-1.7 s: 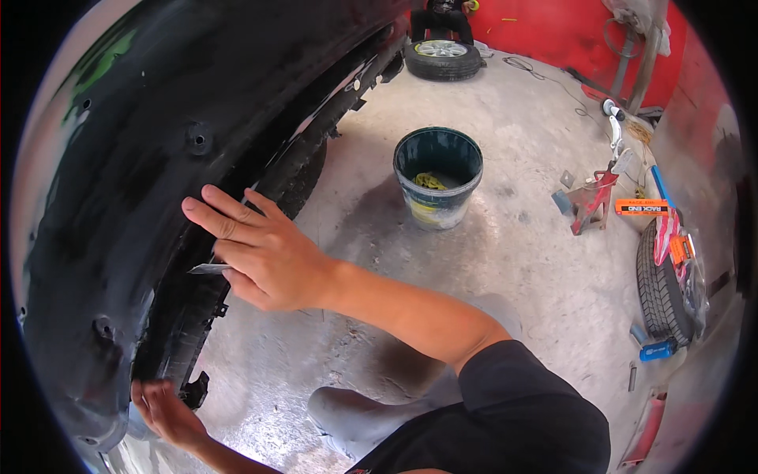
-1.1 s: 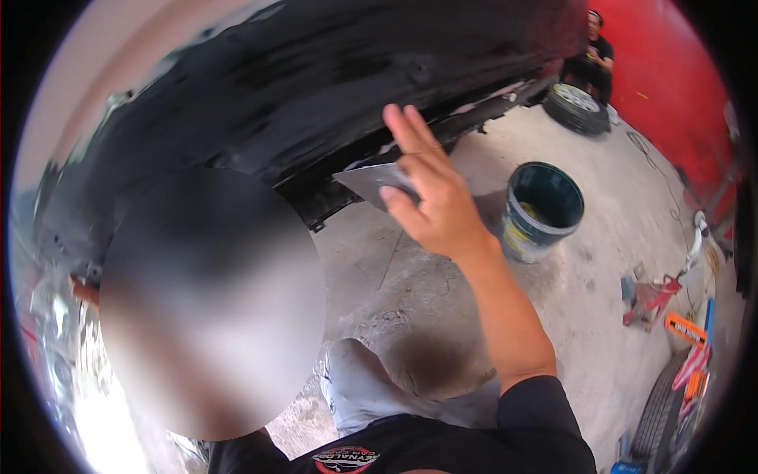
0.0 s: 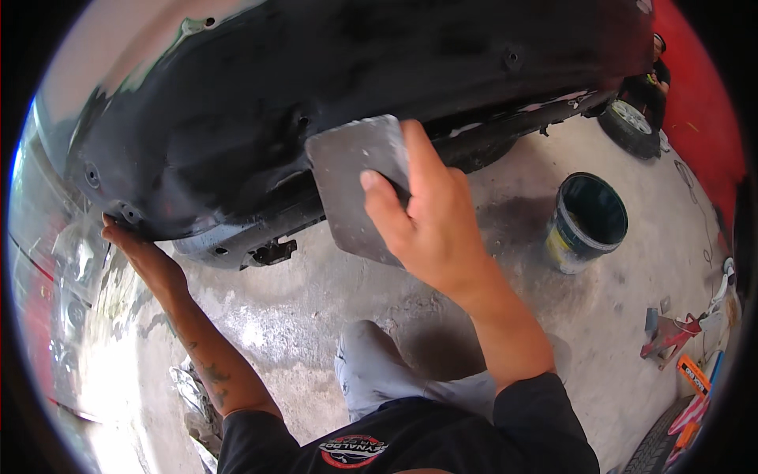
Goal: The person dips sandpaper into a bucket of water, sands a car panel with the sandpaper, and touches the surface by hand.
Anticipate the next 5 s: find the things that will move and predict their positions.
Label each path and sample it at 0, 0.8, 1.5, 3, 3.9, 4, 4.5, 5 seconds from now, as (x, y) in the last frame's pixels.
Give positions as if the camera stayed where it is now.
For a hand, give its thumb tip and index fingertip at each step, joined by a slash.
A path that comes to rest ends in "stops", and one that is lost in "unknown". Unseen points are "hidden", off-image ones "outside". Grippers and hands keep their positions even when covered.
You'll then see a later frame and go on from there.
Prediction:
flat gray metal putty spreader: (361, 190) (334, 197) (327, 196) (316, 208) (382, 277) (482, 274) (440, 187) (380, 186)
right hand: (374, 176)/(386, 144) (353, 180)/(357, 146) (353, 185)/(359, 159) (348, 184)/(356, 160) (393, 284)/(391, 256) (488, 276)/(488, 256) (446, 177)/(457, 141) (390, 174)/(393, 145)

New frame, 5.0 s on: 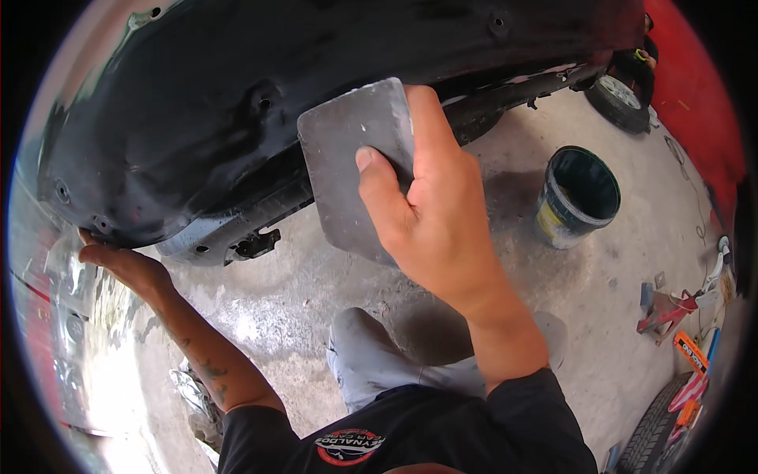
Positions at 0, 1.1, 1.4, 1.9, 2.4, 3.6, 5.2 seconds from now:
flat gray metal putty spreader: (359, 169) (519, 395) (519, 395) (519, 395) (519, 395) (519, 395) (578, 175)
right hand: (374, 155)/(376, 121) (572, 333)/(589, 306) (667, 252)/(674, 241) (675, 237)/(681, 228) (677, 233)/(684, 225) (639, 276)/(671, 257) (559, 173)/(566, 142)

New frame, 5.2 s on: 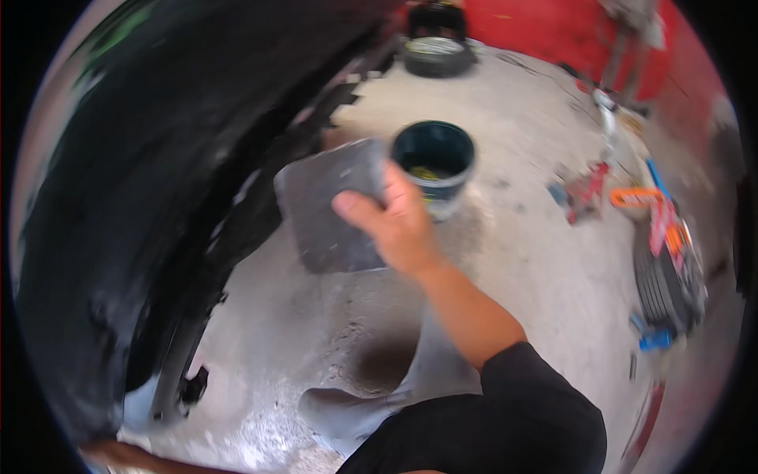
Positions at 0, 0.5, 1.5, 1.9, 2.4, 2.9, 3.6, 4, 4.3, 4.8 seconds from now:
flat gray metal putty spreader: (335, 207) (211, 262) (138, 358) (138, 363) (144, 382) (132, 413) (127, 444) (128, 449) (119, 441) (113, 433)
right hand: (349, 196)/(346, 159) (241, 214)/(245, 188) (180, 309)/(181, 285) (175, 314)/(177, 293) (171, 343)/(171, 319) (154, 367)/(151, 345) (142, 395)/(130, 376) (134, 401)/(121, 382) (105, 413)/(83, 390) (92, 427)/(81, 414)

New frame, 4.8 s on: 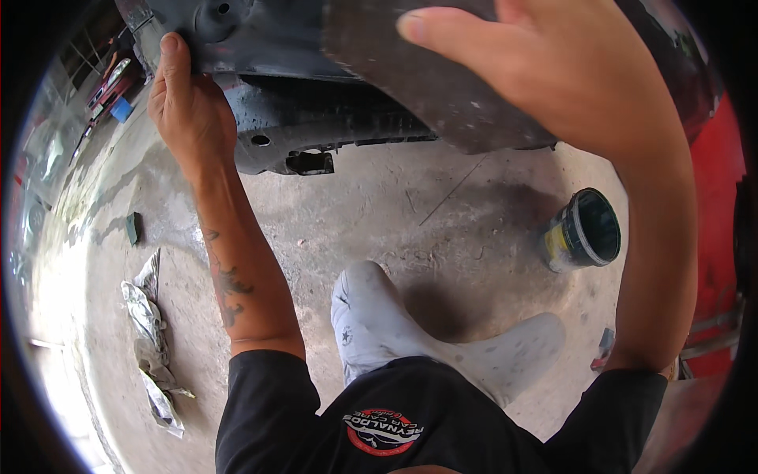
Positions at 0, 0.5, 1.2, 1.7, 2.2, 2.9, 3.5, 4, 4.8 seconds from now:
flat gray metal putty spreader: (426, 62) (431, 55) (444, 49) (425, 41) (373, 44) (376, 20) (548, 137) (580, 148) (615, 162)
left hand: (163, 39)/(193, 19) (165, 41)/(190, 22) (166, 41)/(195, 20) (171, 43)/(198, 22) (173, 49)/(198, 26) (180, 41)/(212, 24) (160, 57)/(177, 46) (157, 67)/(151, 58) (513, 67)/(514, 84)
right hand: (477, 6)/outside (462, 21)/outside (461, 11)/outside (424, 2)/outside (419, 45)/(385, 2) outside (559, 148)/(567, 142) (554, 133)/(554, 118) (617, 162)/(615, 154)

